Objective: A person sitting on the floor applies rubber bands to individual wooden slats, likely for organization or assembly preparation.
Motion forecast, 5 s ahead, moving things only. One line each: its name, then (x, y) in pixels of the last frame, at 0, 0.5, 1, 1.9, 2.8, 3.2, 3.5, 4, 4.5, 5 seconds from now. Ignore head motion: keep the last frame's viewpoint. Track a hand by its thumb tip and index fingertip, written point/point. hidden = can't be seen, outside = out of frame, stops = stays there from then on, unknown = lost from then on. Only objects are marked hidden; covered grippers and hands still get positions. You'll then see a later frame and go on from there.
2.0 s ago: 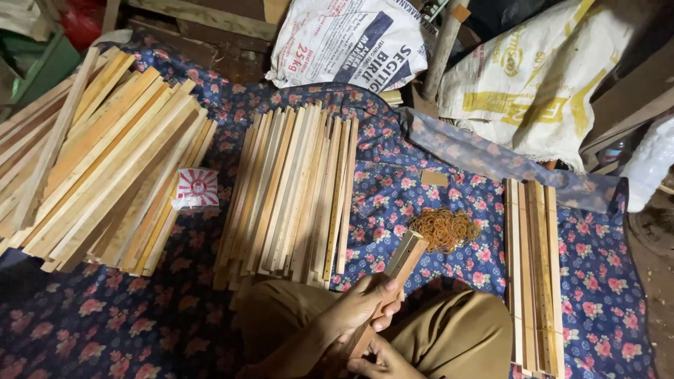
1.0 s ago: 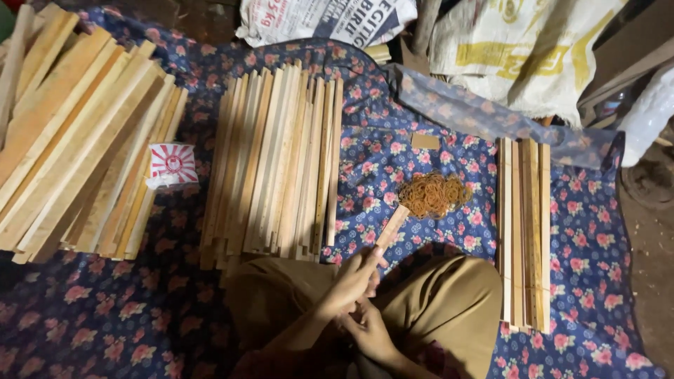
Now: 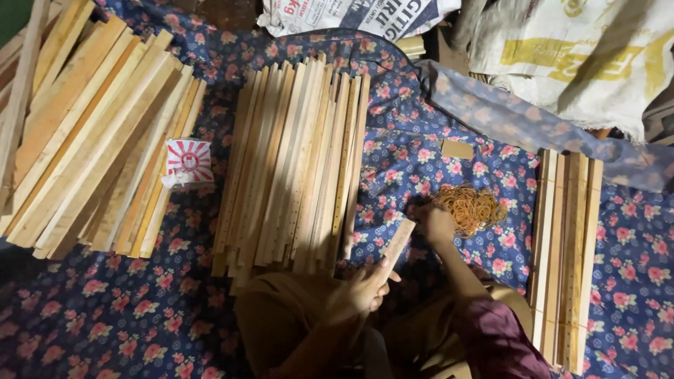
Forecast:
bundle of pale and reddish wooden slats: (373, 282) (387, 291) (385, 297) (388, 302) (388, 356) (389, 350) (400, 323) (410, 312) (415, 307) (412, 300)
thin orange rubber band: (415, 212) (413, 267) (437, 255) (434, 303) (423, 325) (432, 324) (435, 299) (451, 269) hidden hidden
left hand: (383, 261)/(395, 281) (403, 253)/(409, 280) (397, 280)/(408, 288) (393, 295)/(403, 288) (391, 332)/(411, 359) (408, 329)/(412, 349) (424, 311)/(424, 314) (415, 319)/(416, 315) (421, 315)/(416, 315) (421, 308)/(425, 302)
right hand: (420, 221)/(417, 213) (420, 264)/(418, 265) (452, 264)/(449, 240) (484, 334)/(484, 320) (474, 315)/(443, 269) (439, 321)/(436, 313) (459, 260)/(445, 256) (440, 263)/(426, 268) (456, 259)/(432, 269) (453, 266)/(414, 268)

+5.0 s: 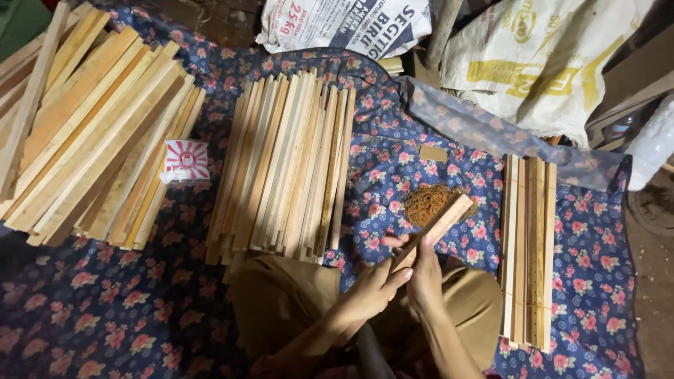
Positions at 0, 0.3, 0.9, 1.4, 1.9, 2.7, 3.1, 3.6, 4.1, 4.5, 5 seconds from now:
bundle of pale and reddish wooden slats: (398, 267) (399, 271) (330, 291) (310, 274) (387, 128) (399, 283) (390, 300) (395, 293) (384, 283) stops
left hand: (406, 273)/(409, 270) (406, 274)/(401, 278) (392, 285)/(375, 274) (397, 302)/(382, 275) (390, 204)/(358, 168) (372, 287)/(387, 322) (366, 306)/(368, 340) (396, 295)/(396, 303) (394, 273)/(396, 285) (396, 279)/(389, 286) (395, 280)/(388, 286)
right hand: (433, 234)/(400, 239) (445, 230)/(416, 226) (496, 260)/(507, 243) (406, 300)/(411, 278) (385, 270)/(389, 278) (415, 281)/(404, 248) (396, 292)/(392, 277) (414, 275)/(410, 271) (419, 248)/(417, 252) (426, 226)/(429, 221) (427, 224)/(428, 223)

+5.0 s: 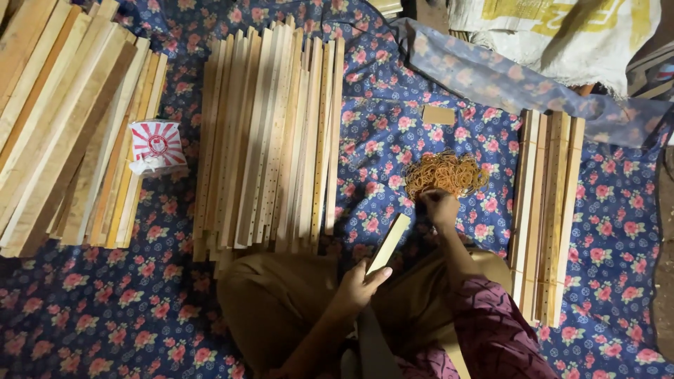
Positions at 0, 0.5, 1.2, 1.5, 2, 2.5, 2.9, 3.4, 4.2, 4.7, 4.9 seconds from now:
bundle of pale and reddish wooden slats: (371, 274) (368, 276) (369, 285) (357, 278) (379, 308) (372, 317) (383, 293) (400, 287) (432, 240) (431, 243) (441, 249)
thin orange rubber band: (424, 196) (419, 227) (402, 251) (383, 263) (402, 281) (410, 284) (424, 263) (427, 265) (375, 304) (343, 328) (350, 324)
left hand: (386, 272)/(379, 277) (379, 261)/(385, 263) (380, 279)/(377, 283) (371, 267)/(372, 255) (385, 295)/(387, 264) (387, 321)/(383, 283) (407, 297)/(398, 275) (422, 286)/(411, 264) (375, 277)/(378, 287) (386, 278)/(389, 294) (390, 285)/(391, 298)
right hand: (423, 195)/(424, 194) (423, 222)/(423, 215) (402, 253)/(390, 233) (398, 289)/(390, 276) (447, 275)/(446, 245) (417, 259)/(415, 248) (450, 214)/(442, 209) (444, 229)/(422, 227) (548, 135)/(519, 155) (568, 137)/(507, 137) (571, 126)/(524, 135)

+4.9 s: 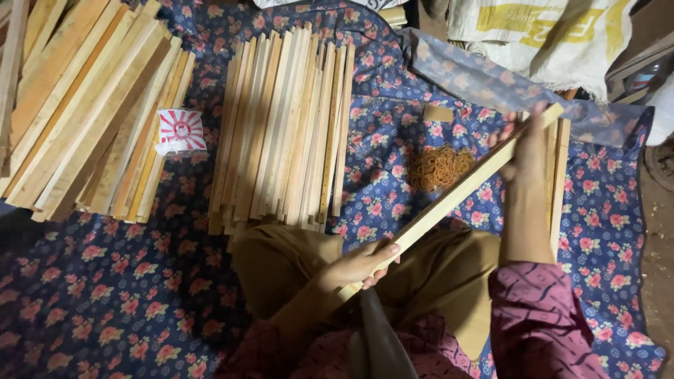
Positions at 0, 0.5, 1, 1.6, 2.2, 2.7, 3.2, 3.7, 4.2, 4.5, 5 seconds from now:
bundle of pale and reddish wooden slats: (440, 208) (439, 197) (405, 148) (431, 178) (551, 209) (538, 207) (534, 204) (526, 186) stops
thin orange rubber band: (357, 280) (373, 275) hidden hidden hidden hidden hidden hidden hidden hidden hidden
dark golden wooden slat: (333, 136) (333, 136) (333, 136) (333, 136) (333, 136) (333, 136) (333, 136) (333, 136) (333, 136) (333, 136) (340, 119)
left hand: (394, 245)/(395, 261) (410, 227)/(414, 245) (401, 179)/(410, 190) (436, 232)/(441, 229) (556, 274)/(551, 266) (547, 268)/(543, 253) (514, 235)/(516, 230) (327, 194)/(323, 189) (295, 180)/(303, 185) (296, 182)/(305, 187) (305, 181)/(310, 182)
right hand: (550, 102)/(512, 114) (530, 103)/(486, 105) (389, 237)/(374, 247) (429, 267)/(432, 253) (543, 272)/(555, 259) (535, 261)/(546, 247) (522, 247)/(522, 238) (371, 225)/(362, 226) (305, 196)/(312, 190) (308, 198)/(317, 187) (324, 200)/(329, 189)

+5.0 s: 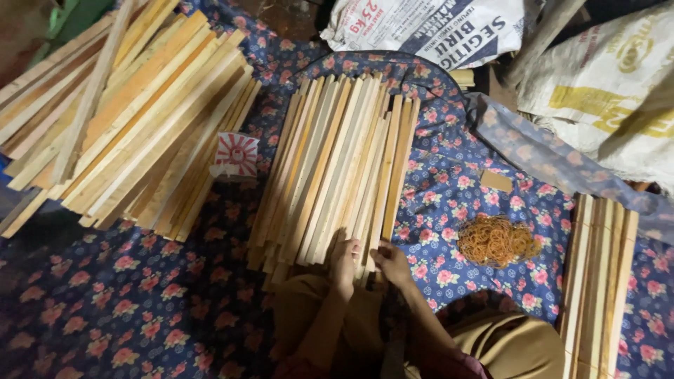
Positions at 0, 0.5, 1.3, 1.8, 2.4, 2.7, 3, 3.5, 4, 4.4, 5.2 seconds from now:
bundle of golden and cream wooden slats: (379, 200) (382, 212) (352, 192) (352, 195) (354, 195) (356, 194) (374, 190) (408, 214) (451, 230) (482, 246) (488, 263)
left hand: (355, 233)/(359, 234) (380, 244)/(383, 240) (361, 231)/(356, 229) (361, 231)/(356, 228) (360, 229)/(357, 224) (359, 228)/(356, 224) (377, 222)/(375, 221) (404, 241)/(395, 225) (410, 314)/(401, 285) (406, 346)/(400, 310) outside/(394, 359)
right hand: (370, 255)/(375, 243) (375, 296)/(373, 283) (357, 260)/(363, 240) (366, 248)/(373, 233) (362, 219)/(362, 214) (363, 217)/(363, 211) (377, 200)/(377, 192) (409, 214)/(401, 214) (437, 243)/(446, 237) (462, 278)/(480, 256) (456, 305)/(461, 284)

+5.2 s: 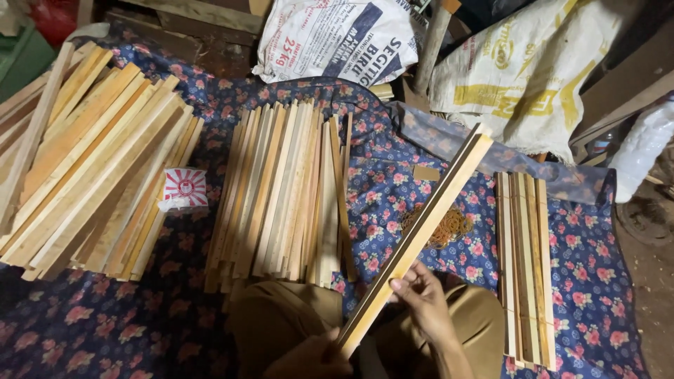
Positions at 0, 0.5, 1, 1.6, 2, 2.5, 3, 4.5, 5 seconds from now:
bundle of golden and cream wooden slats: (415, 240) (388, 280) (394, 291) (400, 307) (397, 304) (399, 310) (398, 311) (397, 322) (392, 313)
left hand: (347, 372)/(352, 346) (388, 282)/(398, 250) (411, 304)/(411, 284) (411, 321)/(391, 294) (407, 316)/(391, 289) (410, 323)/(391, 301) (401, 310)/(402, 326) (405, 326)/(402, 328) (407, 320)/(387, 315)
right hand: (395, 283)/(398, 264) (350, 350)/(363, 315) (429, 299)/(446, 289) (436, 275)/(465, 255) (434, 262)/(456, 250) (437, 260)/(450, 256) (421, 275)/(453, 234) (451, 289)/(446, 258) (436, 260)/(433, 237)

